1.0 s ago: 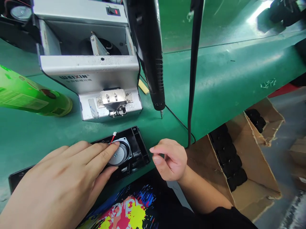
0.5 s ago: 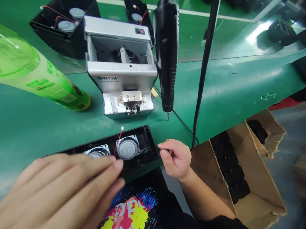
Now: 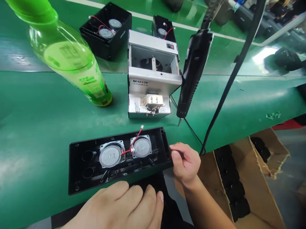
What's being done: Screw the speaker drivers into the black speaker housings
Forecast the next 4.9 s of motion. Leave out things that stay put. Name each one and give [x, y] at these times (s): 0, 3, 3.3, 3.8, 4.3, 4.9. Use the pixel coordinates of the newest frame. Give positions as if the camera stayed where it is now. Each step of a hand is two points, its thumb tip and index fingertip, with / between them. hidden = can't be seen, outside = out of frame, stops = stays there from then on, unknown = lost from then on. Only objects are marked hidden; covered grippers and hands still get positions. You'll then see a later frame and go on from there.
black electric screwdriver: [194, 70] [224, 72] outside hidden outside hidden
left hand: [149, 194]/[154, 191] [137, 179]/[151, 159] [137, 177]/[149, 155] [136, 170]/[150, 155] [135, 169]/[150, 154] [128, 173]/[145, 158]
right hand: [173, 150]/[168, 149] [209, 86]/[205, 85] unknown

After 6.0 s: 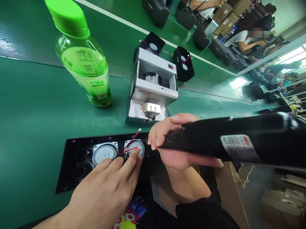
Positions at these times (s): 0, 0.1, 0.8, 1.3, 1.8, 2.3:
black electric screwdriver: [211, 135] [209, 136] [203, 136] hidden hidden [279, 200]
left hand: [123, 175]/[141, 160] [123, 174]/[141, 159] [109, 172]/[134, 158] [115, 178]/[137, 161] [122, 171]/[137, 158] [131, 154]/[139, 149]

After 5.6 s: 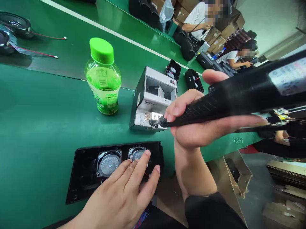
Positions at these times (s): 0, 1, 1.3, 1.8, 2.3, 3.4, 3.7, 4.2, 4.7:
black electric screwdriver: [234, 97] [182, 141] [171, 140] hidden hidden [235, 101] [232, 91] [218, 94] hidden
left hand: [140, 188]/[156, 169] [140, 191]/[148, 172] [139, 190]/[147, 172] [140, 189]/[147, 170] [139, 185]/[147, 168] [126, 152]/[126, 156] [127, 150]/[126, 154] stops

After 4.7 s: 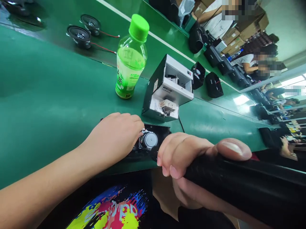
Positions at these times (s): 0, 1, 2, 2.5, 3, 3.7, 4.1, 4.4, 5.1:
black electric screwdriver: hidden [193, 202] [254, 183] [293, 108] [267, 75] [255, 87] [205, 83] [195, 88] [188, 91]

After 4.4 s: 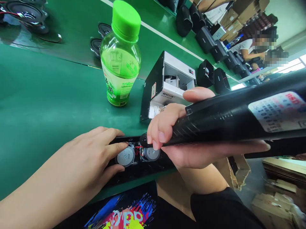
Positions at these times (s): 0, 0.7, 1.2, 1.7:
black electric screwdriver: [218, 119] [210, 130] [196, 134] [192, 131]

